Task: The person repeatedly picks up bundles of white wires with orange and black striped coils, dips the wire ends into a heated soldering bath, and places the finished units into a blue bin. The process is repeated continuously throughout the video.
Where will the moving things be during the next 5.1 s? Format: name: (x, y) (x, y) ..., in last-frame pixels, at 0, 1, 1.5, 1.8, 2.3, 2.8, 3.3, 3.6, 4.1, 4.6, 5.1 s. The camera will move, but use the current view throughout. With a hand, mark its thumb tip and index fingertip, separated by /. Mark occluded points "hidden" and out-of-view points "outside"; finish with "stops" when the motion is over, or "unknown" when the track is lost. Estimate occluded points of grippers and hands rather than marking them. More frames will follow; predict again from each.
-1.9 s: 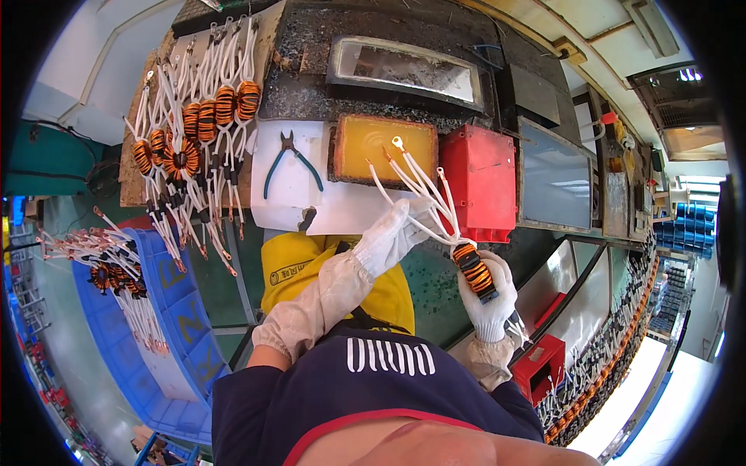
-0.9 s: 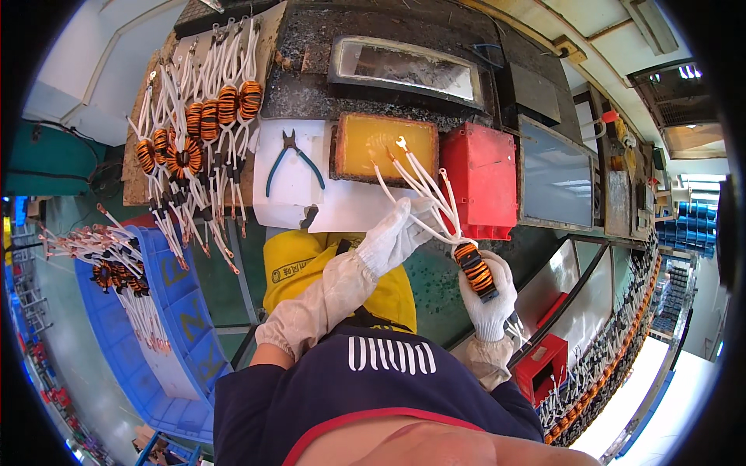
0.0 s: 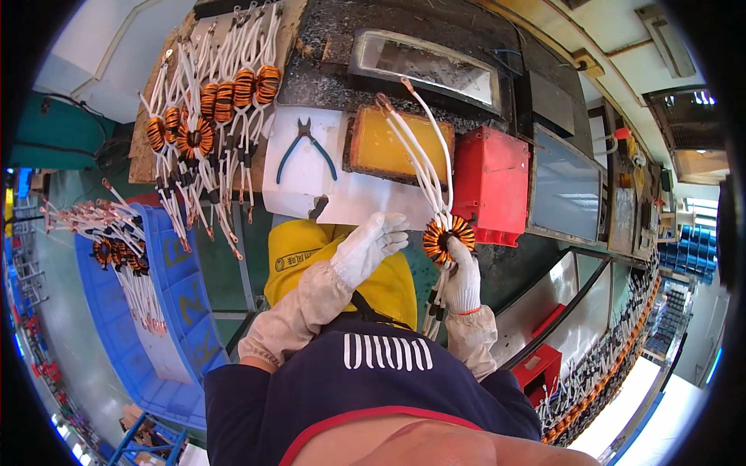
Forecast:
orange and black coil with white wires: (448, 239) (495, 239) (510, 191) (516, 178) (510, 178) (509, 174) (509, 171) (505, 168) stops
left hand: (374, 215)/(399, 218) (430, 190)/(449, 192) (497, 143)/(514, 156) (494, 137)/(512, 150) (485, 138)/(513, 159) (485, 135)/(513, 158) (483, 133)/(510, 156) (484, 132)/(510, 156) (478, 131)/(506, 155) stops
right hand: (455, 240)/(445, 232) (488, 248)/(498, 232) (503, 194)/(520, 182) (513, 185)/(528, 175) (506, 184)/(521, 176) (504, 180)/(520, 175) (505, 179)/(520, 174) (502, 177)/(519, 171) stops

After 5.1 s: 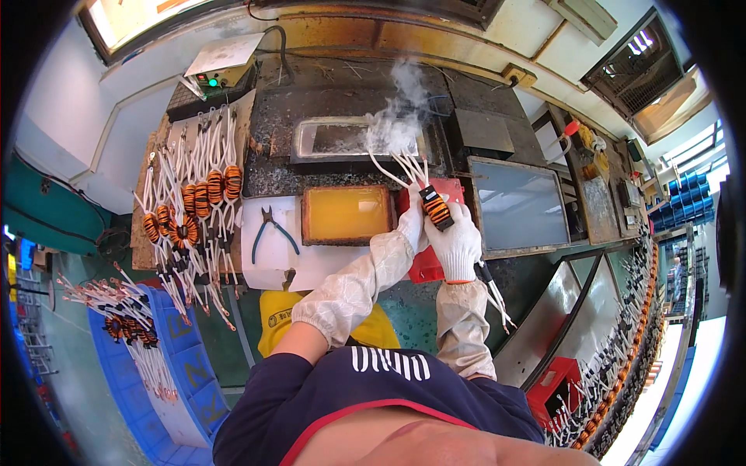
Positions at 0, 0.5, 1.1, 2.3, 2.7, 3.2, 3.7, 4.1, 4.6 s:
orange and black coil with white wires: (436, 209) (437, 209) (436, 210) (443, 214) (453, 226) (460, 238) (466, 211) (447, 179) (439, 167)
left hand: (408, 185)/(442, 197) (409, 185)/(442, 197) (409, 185)/(443, 197) (419, 184)/(448, 201) (437, 194)/(457, 214) (444, 205)/(463, 225) (454, 205)/(462, 197) (436, 172)/(448, 167) (427, 159)/(441, 155)
right hand: (429, 218)/(448, 204) (431, 218)/(447, 205) (430, 219)/(447, 208) (436, 223)/(452, 211) (445, 235)/(463, 223) (453, 245)/(469, 232) (473, 210)/(465, 204) (460, 175)/(447, 168) (452, 163)/(437, 167)

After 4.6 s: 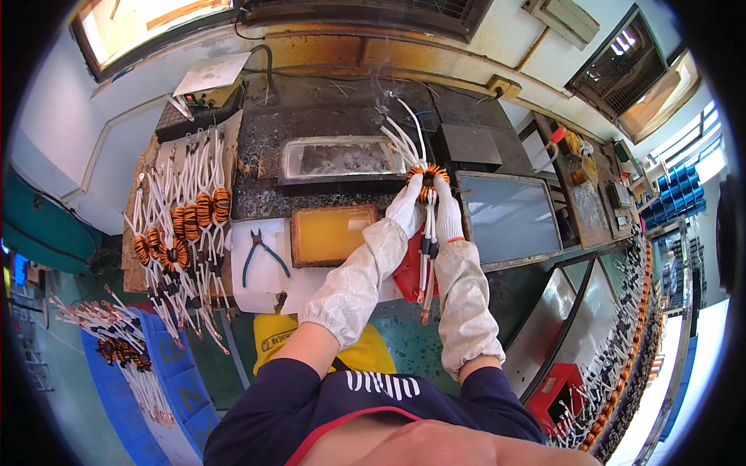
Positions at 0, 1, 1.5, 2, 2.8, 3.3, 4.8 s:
right hand: (441, 178)/(426, 183) (438, 172)/(426, 187) (438, 172)/(426, 187) (437, 173)/(426, 189) (437, 172)/(425, 185) (439, 175)/(425, 185) (455, 187)/(440, 179)

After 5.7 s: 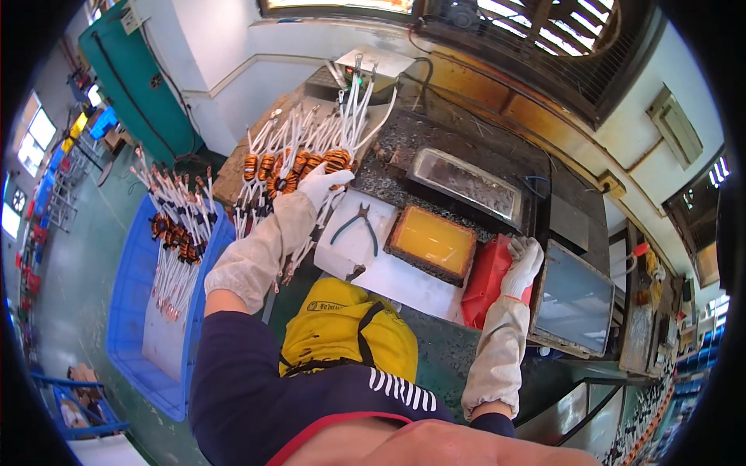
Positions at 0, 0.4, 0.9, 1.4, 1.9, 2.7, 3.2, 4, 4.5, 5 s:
orange and black coil with white wires: (338, 164) (266, 143) (262, 152) (272, 149) (269, 154) (274, 153) (270, 155) hidden hidden (271, 156)
left hand: (346, 174)/(344, 167) (275, 150)/(273, 140) (271, 157)/(268, 153) (281, 156)/(276, 150) (278, 159)/(259, 159) (282, 163)/(264, 157) (280, 164)/(264, 154) (280, 132)/(278, 117) (281, 155)/(283, 137) (177, 229)/(170, 218)
right hand: (537, 243)/(529, 239) (535, 243)/(529, 239) (534, 244)/(530, 239) (534, 245)/(531, 240) (534, 245)/(530, 240) (534, 244)/(531, 240) (534, 243)/(530, 240) (532, 243)/(530, 240) (544, 241)/(541, 239) (554, 256)/(559, 260)

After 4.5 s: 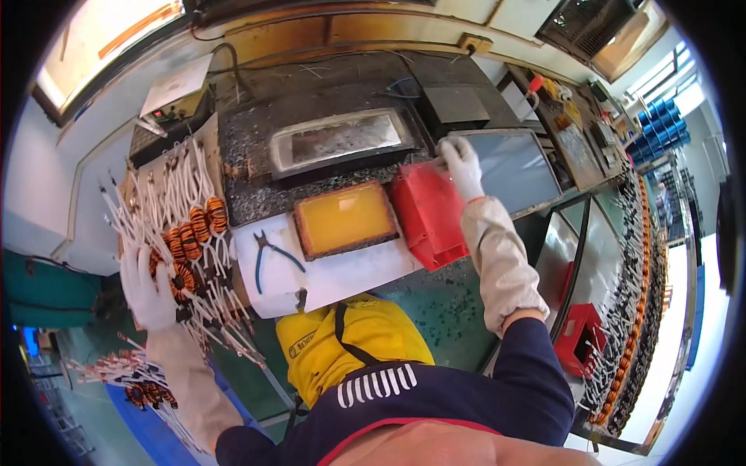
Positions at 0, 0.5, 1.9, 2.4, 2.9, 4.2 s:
thin metal scraper tool: hidden (454, 151) (89, 182) (88, 187) (88, 187) (76, 192)
left hand: (154, 266)/(141, 250) (150, 398)/(136, 395) (191, 365)/(173, 363) (193, 367)/(172, 363) (193, 366)/(172, 364) (160, 256)/(146, 270)
right hand: (448, 144)/(444, 142) (462, 143)/(468, 143) (98, 165)/(93, 161) (91, 176)/(89, 172) stops

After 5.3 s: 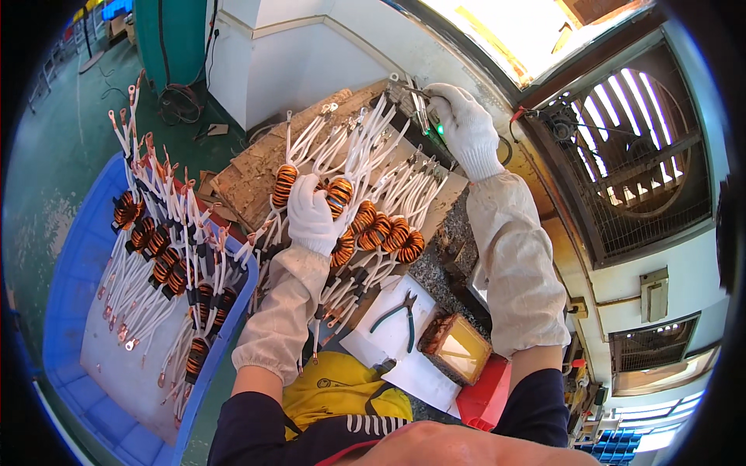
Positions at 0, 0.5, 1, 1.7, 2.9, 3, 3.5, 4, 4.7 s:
orange and black coil with white wires: (337, 197) (337, 197) (336, 196) (323, 187) stops
thin metal scraper tool: (417, 91) (417, 80) (410, 71) (507, 188) (536, 360) hidden hidden hidden hidden
left hand: (341, 205)/(325, 193) (342, 204)/(325, 192) (340, 204)/(324, 192) (337, 201)/(307, 180) (305, 246)/(298, 214) (298, 250)/(288, 215) (320, 273)/(308, 241) (207, 297)/(190, 275) (186, 334)/(171, 319)
right hand: (436, 100)/(433, 89) (438, 101)/(433, 89) (432, 115)/(417, 104) (535, 239)/(523, 222) (543, 363)/(540, 359) (536, 360)/(531, 355) (541, 373)/(538, 367) (514, 377)/(514, 370) (515, 378)/(515, 372)

